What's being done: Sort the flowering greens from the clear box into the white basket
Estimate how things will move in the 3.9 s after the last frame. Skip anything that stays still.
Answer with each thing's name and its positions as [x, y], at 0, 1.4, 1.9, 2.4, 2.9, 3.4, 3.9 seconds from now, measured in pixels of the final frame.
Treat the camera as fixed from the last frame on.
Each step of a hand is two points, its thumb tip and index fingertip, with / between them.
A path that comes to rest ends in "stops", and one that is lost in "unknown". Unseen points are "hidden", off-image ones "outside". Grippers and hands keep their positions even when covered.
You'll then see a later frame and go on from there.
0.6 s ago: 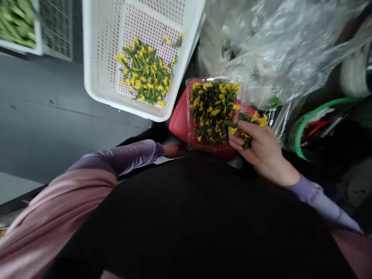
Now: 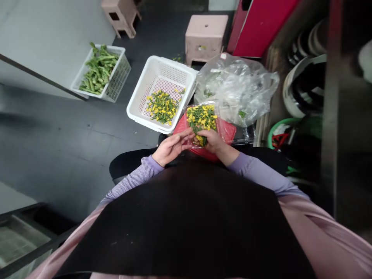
bunch of yellow-flowered greens: [201, 137] [233, 122] [223, 125] [215, 125] [230, 120] [223, 126] [231, 120]
left hand: [182, 136]/[191, 132] [209, 132]/[206, 130] [204, 130]/[202, 131] [203, 133]/[203, 134] [202, 130]/[206, 128] [206, 132]/[206, 135] [205, 131]/[204, 132]
right hand: [197, 133]/[195, 132] [223, 116]/[226, 115] [215, 122]/[218, 121] [207, 127]/[210, 127] [222, 112]/[225, 114] [212, 124]/[217, 124] [222, 114]/[224, 115]

